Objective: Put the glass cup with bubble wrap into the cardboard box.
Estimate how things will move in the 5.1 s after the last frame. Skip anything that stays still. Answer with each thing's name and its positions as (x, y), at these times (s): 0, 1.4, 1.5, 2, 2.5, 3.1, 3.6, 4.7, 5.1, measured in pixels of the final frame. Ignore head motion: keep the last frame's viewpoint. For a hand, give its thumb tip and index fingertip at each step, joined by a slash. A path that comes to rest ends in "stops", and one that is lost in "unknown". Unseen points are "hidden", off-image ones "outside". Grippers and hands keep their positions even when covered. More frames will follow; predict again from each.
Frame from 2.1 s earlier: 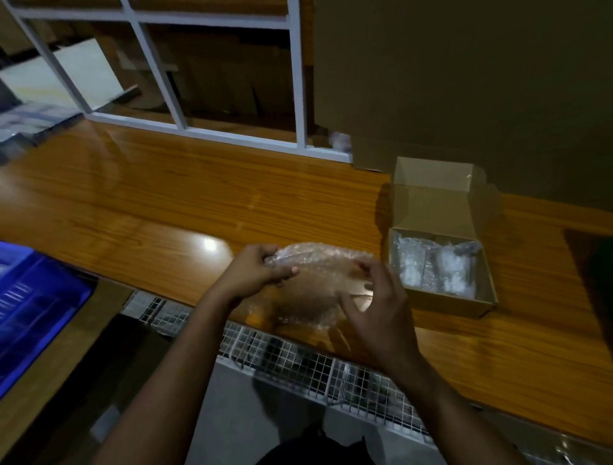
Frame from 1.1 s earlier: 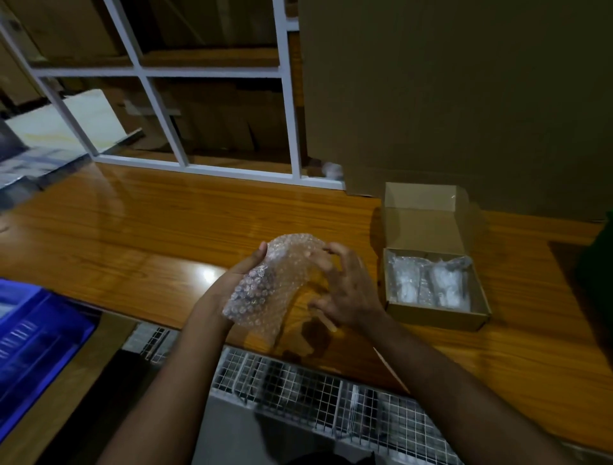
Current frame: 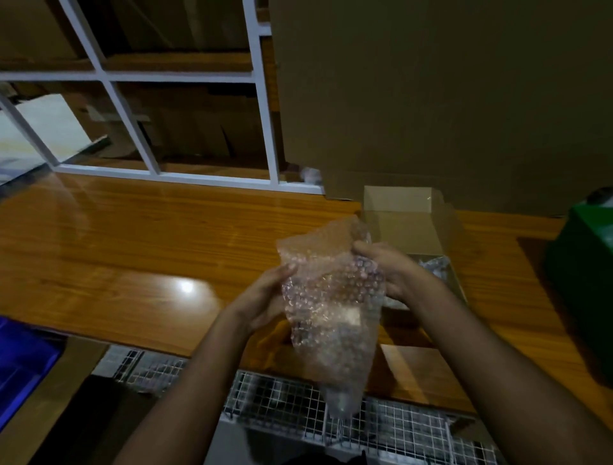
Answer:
bubble wrap sheet: (332, 307) (360, 270) (358, 272) (358, 306) (362, 308) (379, 312) (383, 315) (381, 312) (399, 338)
left hand: (299, 267)/(313, 271) (300, 268)/(322, 267) (297, 264)/(319, 263) (312, 264)/(317, 244) (316, 256)/(330, 272) (346, 287)/(349, 285) (340, 298)/(345, 300) (377, 307)/(376, 298) (373, 319)/(387, 318)
right hand: (346, 248)/(340, 255) (385, 281)/(383, 275) (385, 285)/(381, 284) (416, 288)/(399, 297) (383, 298)/(405, 264) (413, 317)/(414, 307) (425, 312)/(419, 310) (390, 320)/(380, 312) (413, 327)/(402, 320)

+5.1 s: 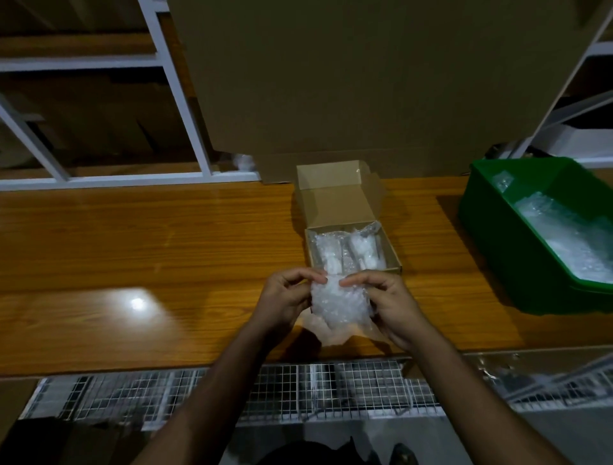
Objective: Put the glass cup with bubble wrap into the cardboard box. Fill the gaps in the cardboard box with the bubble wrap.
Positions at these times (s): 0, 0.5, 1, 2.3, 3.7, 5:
bubble wrap sheet: (340, 300) (340, 290) (332, 273) (332, 275) (341, 257) (344, 253)
left hand: (316, 289)/(326, 284) (330, 279)/(327, 272) (303, 261)/(302, 254) (316, 271)/(330, 265) (331, 260)/(334, 251) (330, 263)/(330, 252)
right hand: (352, 288)/(340, 283) (350, 284)/(344, 272) (361, 290)/(361, 277) (348, 271)/(354, 278) (348, 256)/(350, 255) (368, 259)/(352, 257)

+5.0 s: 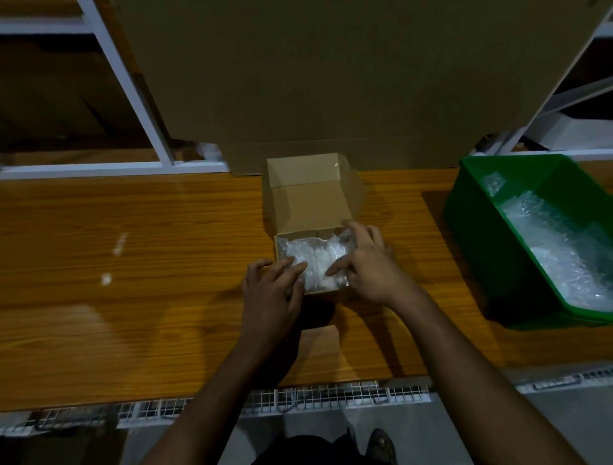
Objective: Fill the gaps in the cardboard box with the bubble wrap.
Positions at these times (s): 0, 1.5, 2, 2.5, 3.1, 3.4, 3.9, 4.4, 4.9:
bubble wrap sheet: hidden (569, 186) (583, 193) outside (460, 264) (375, 291) (368, 278) (378, 273) (361, 288)
left hand: (300, 278)/(301, 263) (444, 284)/(448, 273) (456, 277)/(462, 267) (462, 286)/(469, 277) (397, 255)/(401, 236) (350, 273)/(364, 243) (331, 267)/(323, 262) (312, 254)/(319, 243) (275, 251)/(313, 265)
right hand: (343, 274)/(325, 270) (571, 211)/(585, 208) (606, 209)/outside outside (416, 324)/(411, 293) (412, 266)/(418, 219) (401, 250)/(394, 245) (420, 252)/(404, 239) (440, 259)/(417, 270)

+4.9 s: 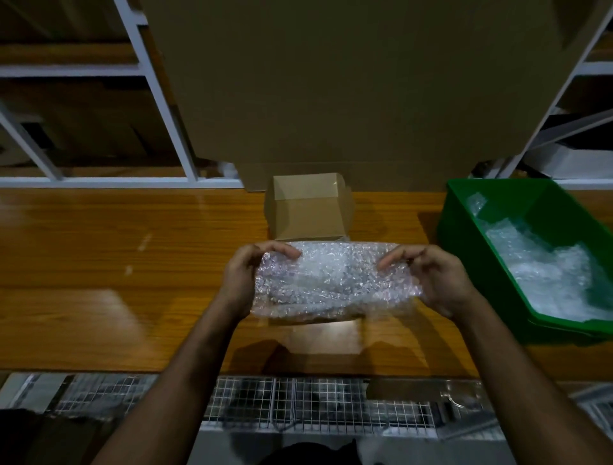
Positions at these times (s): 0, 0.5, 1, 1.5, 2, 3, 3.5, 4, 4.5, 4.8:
bubble wrap sheet: (333, 280) (338, 292) (331, 274) (339, 284) (334, 298) (327, 302) (322, 297) (332, 219) (301, 243) (302, 245)
left hand: (263, 244)/(294, 258) (308, 271)/(300, 230) (317, 265)/(317, 253) (309, 275)/(315, 269) (310, 287)/(312, 276) (308, 290)/(313, 287) (311, 298)/(310, 276) (298, 267)/(296, 254) (307, 281)/(300, 266) (303, 257)/(302, 234)
right hand: (403, 257)/(382, 267) (366, 264)/(362, 236) (368, 262)/(340, 262) (359, 283)/(350, 273) (359, 276)/(349, 270) (335, 298)/(332, 292) (334, 281)/(338, 288) (346, 223)/(342, 214) (326, 254)/(310, 244) (316, 263)/(307, 246)

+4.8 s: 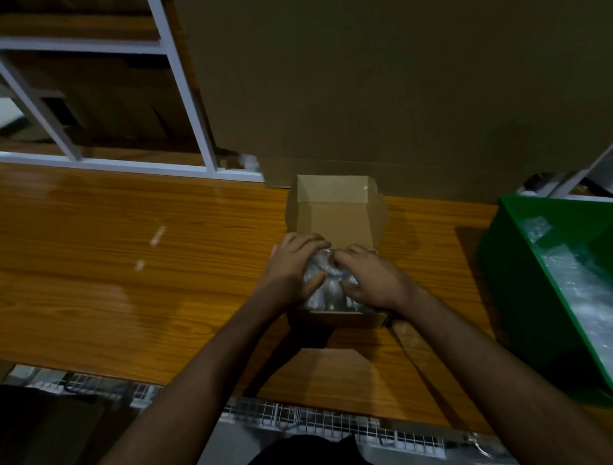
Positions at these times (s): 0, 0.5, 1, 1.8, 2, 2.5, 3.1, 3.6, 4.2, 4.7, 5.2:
bubble wrap sheet: hidden hidden hidden hidden hidden hidden hidden (592, 281) outside (452, 296) (378, 312)
left hand: (325, 273)/(326, 247) (312, 254)/(306, 254) (315, 252)/(310, 246) (315, 272)/(311, 266) (322, 273)/(310, 268) (322, 269)/(317, 254) (326, 280)/(318, 252) (460, 296)/(473, 268) (522, 306)/(526, 281) (451, 275)/(454, 279) (372, 289)/(367, 269)
right hand: (339, 280)/(330, 260) (345, 258)/(340, 250) (359, 256)/(352, 249) (338, 277)/(338, 262) (348, 268)/(347, 261) (354, 273)/(351, 262) (348, 279)/(343, 253) outside outside (464, 291)/(457, 288) (389, 303)/(396, 284)

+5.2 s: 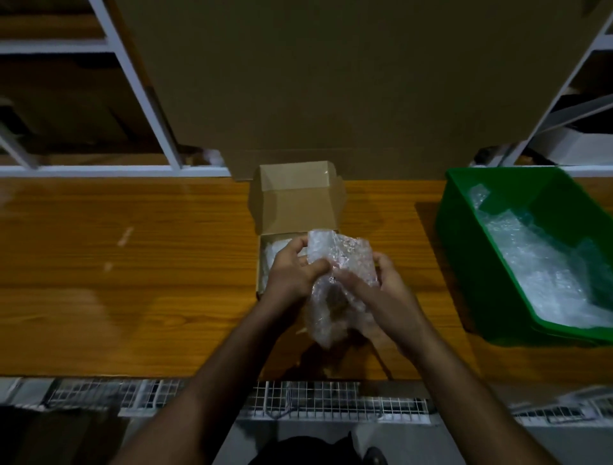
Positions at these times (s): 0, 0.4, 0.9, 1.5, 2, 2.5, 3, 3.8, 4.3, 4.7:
bubble wrap sheet: (340, 283) (350, 285) (354, 294) (343, 297) (341, 311) (347, 306) (327, 282) (339, 269) (318, 290) (320, 284)
left hand: (332, 262)/(327, 244) (353, 286)/(321, 247) (302, 255)/(268, 232) (298, 238)/(299, 220) (299, 228)/(320, 245) (315, 268)/(312, 270) (302, 252)/(287, 234) (282, 247)/(284, 238) (248, 233)/(262, 253) (259, 253)/(250, 236)
right hand: (343, 270)/(353, 255) (360, 263)/(373, 257) (399, 273)/(399, 268) (403, 283)/(426, 249) (340, 248)/(332, 241) (382, 210)/(370, 204) (353, 268)/(347, 260) (400, 247)/(390, 225) (384, 253)/(398, 275) (373, 277)/(382, 256)

